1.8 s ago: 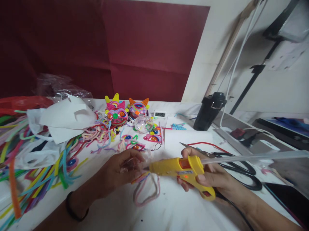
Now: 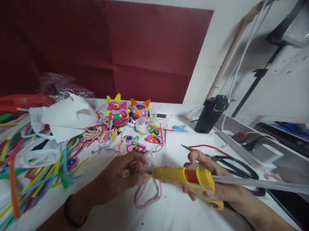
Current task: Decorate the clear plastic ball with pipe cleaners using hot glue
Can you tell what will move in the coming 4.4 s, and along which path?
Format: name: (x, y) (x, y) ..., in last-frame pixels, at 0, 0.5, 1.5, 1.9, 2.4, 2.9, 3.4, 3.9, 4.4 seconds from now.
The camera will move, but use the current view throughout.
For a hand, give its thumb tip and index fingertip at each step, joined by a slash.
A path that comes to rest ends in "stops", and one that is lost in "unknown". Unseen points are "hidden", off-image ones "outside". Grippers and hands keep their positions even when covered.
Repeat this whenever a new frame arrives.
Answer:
yellow hot glue gun: (187, 178) (188, 175) (192, 170) (191, 175) (190, 181) (197, 175) (179, 175) (177, 190) (177, 190)
clear plastic ball with colorful spiral: (140, 168) (140, 167) (140, 164) (140, 164) (139, 166) (140, 165) (137, 158) (136, 161) (138, 161)
pink pipe cleaner: (148, 201) (148, 199) (150, 198) (150, 199) (150, 200) (150, 200) (151, 192) (151, 195) (160, 207)
left hand: (144, 175)/(145, 169) (146, 175)/(145, 169) (143, 172)/(143, 166) (143, 172)/(144, 165) (145, 173)/(146, 166) (144, 171)/(144, 164) (136, 162)/(137, 156) (140, 164)/(139, 157) (139, 164)/(139, 156)
right hand: (209, 195)/(193, 167) (211, 191)/(196, 165) (211, 186)/(201, 163) (211, 192)/(200, 164) (211, 199)/(197, 167) (221, 193)/(202, 165) (187, 182)/(183, 171) (154, 169)/(159, 165) (146, 157)/(154, 158)

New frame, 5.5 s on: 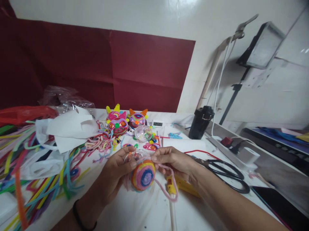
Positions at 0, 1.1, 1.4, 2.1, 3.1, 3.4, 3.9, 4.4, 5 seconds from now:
pink pipe cleaner: (174, 192) (171, 190) (167, 191) hidden hidden hidden hidden hidden (167, 185)
left hand: (139, 161)/(134, 150) (138, 158)/(133, 148) (136, 158)/(133, 148) (139, 159)/(133, 154) (141, 164)/(141, 154) (141, 166)/(143, 154) (142, 167)/(143, 154) (141, 165)/(141, 153) (142, 166)/(144, 154)
right hand: (150, 159)/(155, 162) (144, 159)/(149, 159) (151, 159)/(143, 159) (135, 180)/(144, 171) (138, 179)/(144, 169) (140, 179)/(145, 171) (141, 179)/(146, 170) (146, 178)/(147, 171) (154, 172)/(147, 162)

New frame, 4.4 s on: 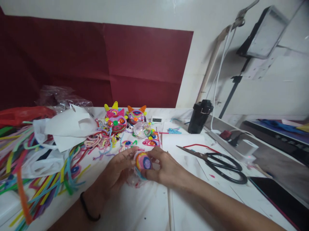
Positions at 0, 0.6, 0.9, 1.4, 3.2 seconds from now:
yellow hot glue gun: (187, 179) (187, 179) hidden hidden (173, 218)
clear plastic ball with colorful spiral: (140, 167) (142, 165) (141, 166) (139, 169) (135, 173)
pink pipe cleaner: hidden (165, 179) hidden hidden (160, 171)
left hand: (139, 161)/(140, 149) (140, 162)/(142, 150) (137, 163)/(141, 151) (132, 171)/(140, 153) (132, 172)/(141, 156)
right hand: (144, 173)/(146, 167) (152, 167)/(146, 157) (150, 169)/(145, 163) (147, 171)/(141, 164) (182, 223)/(174, 206)

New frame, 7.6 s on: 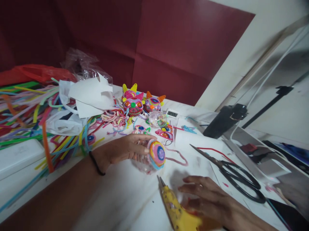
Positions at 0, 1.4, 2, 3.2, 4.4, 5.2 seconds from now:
yellow hot glue gun: (182, 215) (223, 218) stops
right hand: outside/(186, 215) (160, 188)/(147, 163) (161, 183)/(147, 164) (165, 184)/(148, 161) (161, 182)/(149, 161) (164, 183)/(150, 163)

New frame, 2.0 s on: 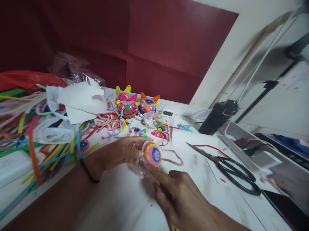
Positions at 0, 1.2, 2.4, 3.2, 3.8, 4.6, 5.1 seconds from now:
clear plastic ball with colorful spiral: (148, 157) (148, 158) (149, 159) (150, 159) (151, 160) (153, 163) (154, 164)
pink pipe cleaner: (177, 161) (178, 163) (177, 162) (179, 164) (180, 166) (182, 172) (184, 175)
left hand: (145, 157)/(156, 143) (145, 157)/(155, 143) (146, 158)/(155, 143) (147, 161)/(157, 145) (150, 162)/(158, 145) (151, 161)/(159, 149) (154, 157)/(157, 149)

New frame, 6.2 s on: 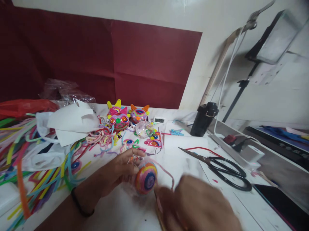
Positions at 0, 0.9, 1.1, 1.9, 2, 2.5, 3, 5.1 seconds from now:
clear plastic ball with colorful spiral: (142, 177) (143, 180) (142, 179) (139, 185) (139, 184) (140, 183) (140, 182) (142, 162)
pink pipe cleaner: (170, 178) (167, 204) (166, 205) (166, 208) (166, 208) (172, 188) (156, 161) (164, 154)
left hand: (141, 171)/(143, 158) (141, 177)/(148, 158) (139, 177)/(145, 158) (141, 172)/(141, 156) (142, 171)/(141, 155) (142, 173)/(141, 154) (142, 176)/(142, 153) (143, 159)/(133, 143)
right hand: (161, 200)/(155, 194) (142, 168)/(153, 165) (142, 168)/(150, 164) (143, 171)/(148, 170) (151, 180)/(155, 175) (165, 166)/(158, 163) (161, 156)/(159, 164) unknown

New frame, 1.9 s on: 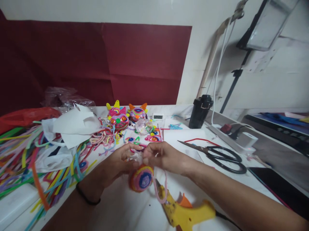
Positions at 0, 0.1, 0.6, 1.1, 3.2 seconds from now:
clear plastic ball with colorful spiral: (140, 175) (140, 174) (141, 173) (140, 172) (142, 155)
pink pipe cleaner: (165, 191) (165, 191) (170, 175) (154, 153) (161, 146)
left hand: (141, 163)/(141, 151) (142, 163)/(141, 150) (142, 164)/(141, 148) (141, 166)/(141, 147) (142, 152)/(132, 139)
right hand: (143, 163)/(148, 162) (151, 170)/(154, 165) (163, 157)/(157, 155) (159, 149)/(157, 155) unknown

